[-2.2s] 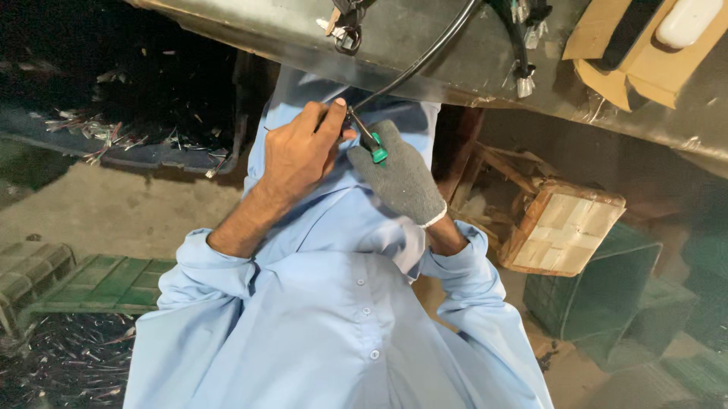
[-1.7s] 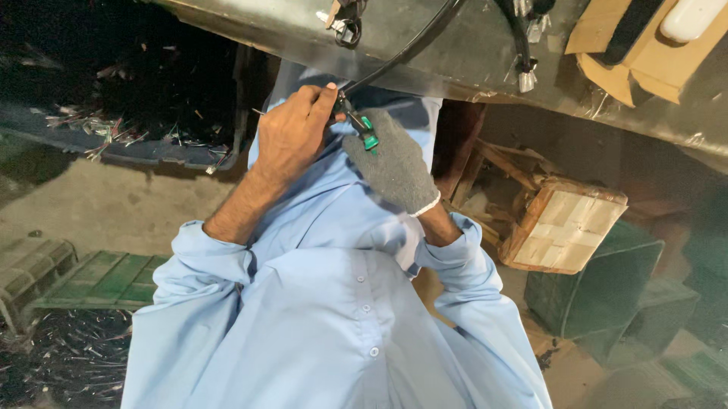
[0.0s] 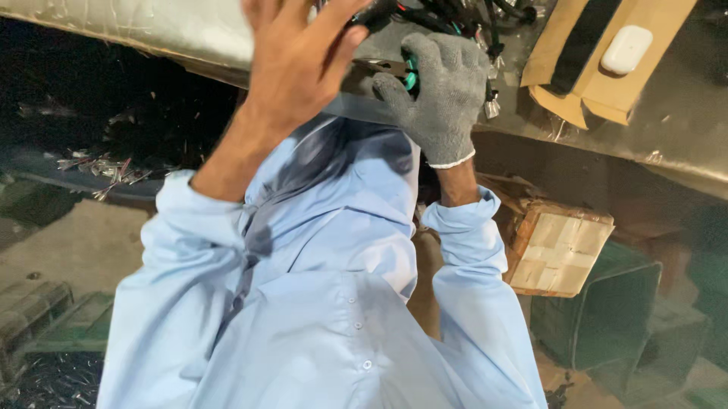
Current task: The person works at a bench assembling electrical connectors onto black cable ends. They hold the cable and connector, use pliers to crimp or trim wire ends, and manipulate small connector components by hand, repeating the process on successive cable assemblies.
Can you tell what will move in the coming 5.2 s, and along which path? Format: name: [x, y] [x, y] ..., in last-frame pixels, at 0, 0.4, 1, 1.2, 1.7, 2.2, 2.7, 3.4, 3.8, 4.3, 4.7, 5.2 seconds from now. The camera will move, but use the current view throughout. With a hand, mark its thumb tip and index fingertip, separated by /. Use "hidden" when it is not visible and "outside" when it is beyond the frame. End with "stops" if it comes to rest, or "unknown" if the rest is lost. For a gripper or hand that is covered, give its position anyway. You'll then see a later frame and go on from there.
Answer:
green and yellow long-nose pliers: [406, 75] [409, 74] [414, 74] [414, 74] [414, 74] [414, 74] [414, 74] [414, 74] [414, 74] [414, 74] [410, 77] [362, 161]
ignition switch with black cable: [409, 14] [416, 14] [430, 127] [422, 133] [370, 159] [377, 120] [411, 155] [421, 164] [413, 140] [397, 144] [416, 103] [407, 151]
left hand: [361, 41]/[354, 20] outside [333, 114]/[330, 87] [368, 165]/[371, 138] [301, 111]/[278, 100] [248, 136]/[231, 52] [334, 153]/[342, 144] [352, 169]/[361, 151] [355, 167]/[359, 144] [351, 170]/[359, 149] [330, 152]/[344, 135] [346, 174]/[342, 152]
right hand: [377, 78]/[408, 46] [380, 81]/[416, 42] [441, 143]/[409, 144] [403, 145]/[390, 140] [370, 165]/[368, 158] [362, 160]/[372, 136] [382, 163]/[378, 148] [355, 170]/[369, 153] [361, 168]/[368, 153] [366, 162]/[368, 165] [391, 112]/[426, 74] [353, 166]/[357, 142]

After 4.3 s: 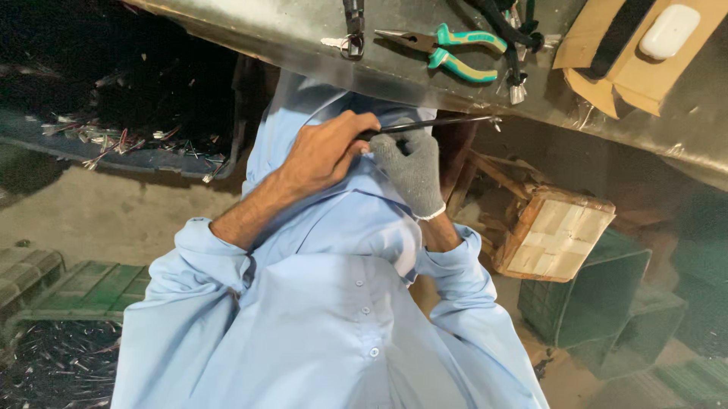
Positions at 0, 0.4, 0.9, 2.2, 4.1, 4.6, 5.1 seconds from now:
green and yellow long-nose pliers: [439, 49] [435, 52] [375, 142] [363, 123] [453, 27] stops
ignition switch with black cable: [412, 125] [440, 81] [424, 134] [410, 77] hidden hidden hidden
ignition switch with black cable: hidden hidden hidden hidden outside [401, 141] [404, 134]
left hand: [362, 150]/[372, 128] [344, 132]/[357, 114] [358, 155]/[355, 131] [351, 121]/[339, 86] outside [351, 137]/[345, 100] [371, 147]/[366, 120]
right hand: [377, 143]/[379, 145] [409, 89]/[452, 49] [363, 147]/[369, 121] [348, 131]/[367, 124] [472, 88]/[486, 47] [397, 151]/[394, 130] [393, 141]/[395, 119]

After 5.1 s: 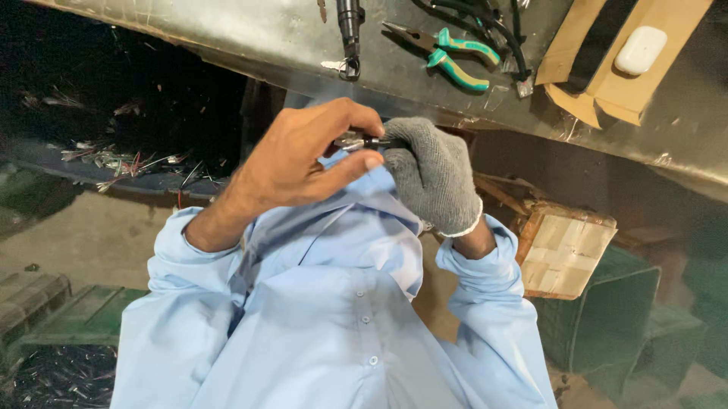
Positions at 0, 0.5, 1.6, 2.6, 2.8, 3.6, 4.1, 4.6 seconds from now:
green and yellow long-nose pliers: [440, 49] [440, 49] [440, 49] [440, 49] [440, 49] [372, 157] [378, 154] [372, 164]
ignition switch with black cable: [398, 144] [382, 157] [428, 146] [421, 120] [435, 129] [406, 104] [407, 109] [392, 98]
left hand: [367, 156]/[362, 131] [312, 126]/[293, 96] [355, 164]/[362, 144] [369, 167]/[377, 147] [376, 166]/[384, 139] [358, 161]/[346, 132] [352, 162]/[345, 139] [357, 160]/[336, 128]
right hand: [388, 152]/[390, 132] [374, 165]/[370, 145] [370, 160]/[382, 140] [378, 159]/[385, 151] [384, 155]/[384, 152] [360, 162]/[367, 143] [369, 161]/[370, 143] [357, 175]/[373, 163]

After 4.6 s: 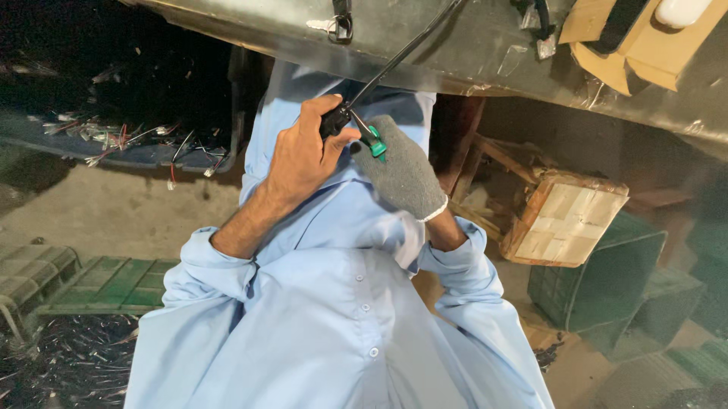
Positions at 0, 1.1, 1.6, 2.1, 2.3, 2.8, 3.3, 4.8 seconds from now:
green and yellow long-nose pliers: [371, 137] [370, 123] [430, 19] [433, 25] stops
ignition switch with black cable: hidden hidden hidden outside [453, 54] [395, 125] [377, 144] [430, 78]
left hand: [354, 135]/[329, 97] [336, 126]/[330, 103] [221, 36]/outside outside [381, 129]/[389, 69] [323, 126]/[296, 82] [332, 147]/[310, 126] [361, 139]/[362, 118]
right hand: [355, 150]/[372, 137] [352, 133]/[362, 110] [396, 32]/outside [393, 57]/[431, 11] [429, 60]/[411, 40] [394, 134]/[398, 120] [366, 152]/[361, 128] [371, 129]/[376, 115]

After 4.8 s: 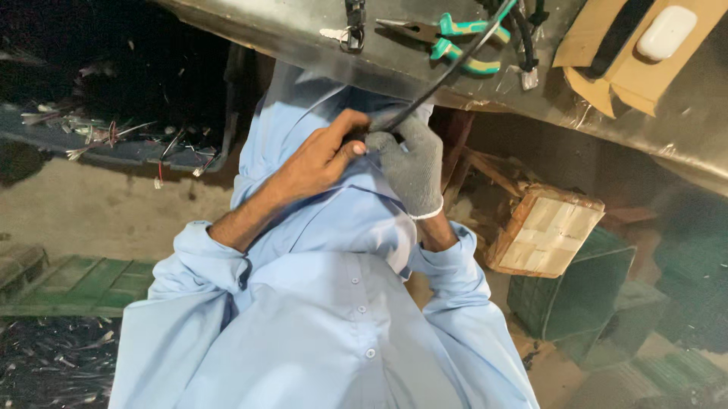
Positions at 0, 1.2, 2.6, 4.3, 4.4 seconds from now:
green and yellow long-nose pliers: [442, 38] [372, 132] [358, 131] [437, 29] [437, 29]
ignition switch with black cable: [430, 91] [415, 79] [404, 74] hidden hidden
left hand: [361, 145]/[362, 125] [350, 138]/[339, 112] [342, 121]/[333, 92] outside outside
right hand: [371, 136]/[377, 123] [355, 138]/[361, 123] [346, 141]/[364, 127] [424, 89]/[442, 78] [451, 82]/[459, 60]

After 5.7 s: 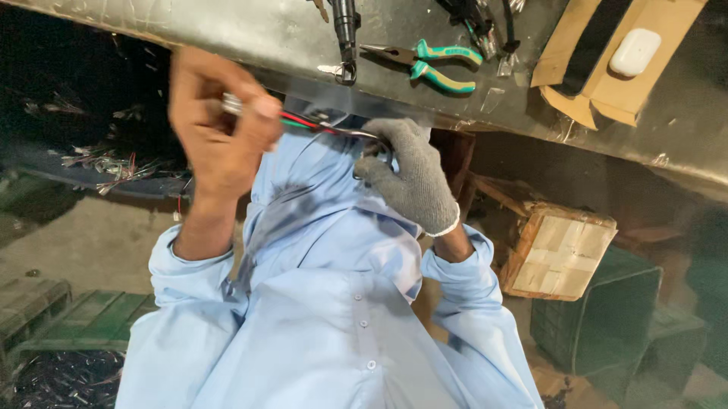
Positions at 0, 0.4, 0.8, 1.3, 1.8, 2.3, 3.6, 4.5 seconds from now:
green and yellow long-nose pliers: [420, 61] [420, 61] [420, 61] [420, 61] [420, 61] [420, 61] [379, 160] [363, 159]
ignition switch with black cable: [362, 134] [355, 116] [419, 146] [422, 141] [425, 122] [429, 91] [401, 121] [379, 95]
left hand: [286, 101]/[255, 87] [241, 104]/[204, 46] [349, 165]/[341, 148] [359, 166]/[366, 150] [370, 165]/[377, 145] [359, 124]/[365, 106] [347, 169]/[348, 151] [344, 151]/[336, 123]
right hand: [360, 164]/[368, 131] [370, 148]/[364, 143] [367, 154]/[362, 140] [362, 169]/[373, 153] [383, 154]/[385, 146] [394, 122]/[430, 91] [371, 164]/[367, 146] [350, 171]/[360, 150]

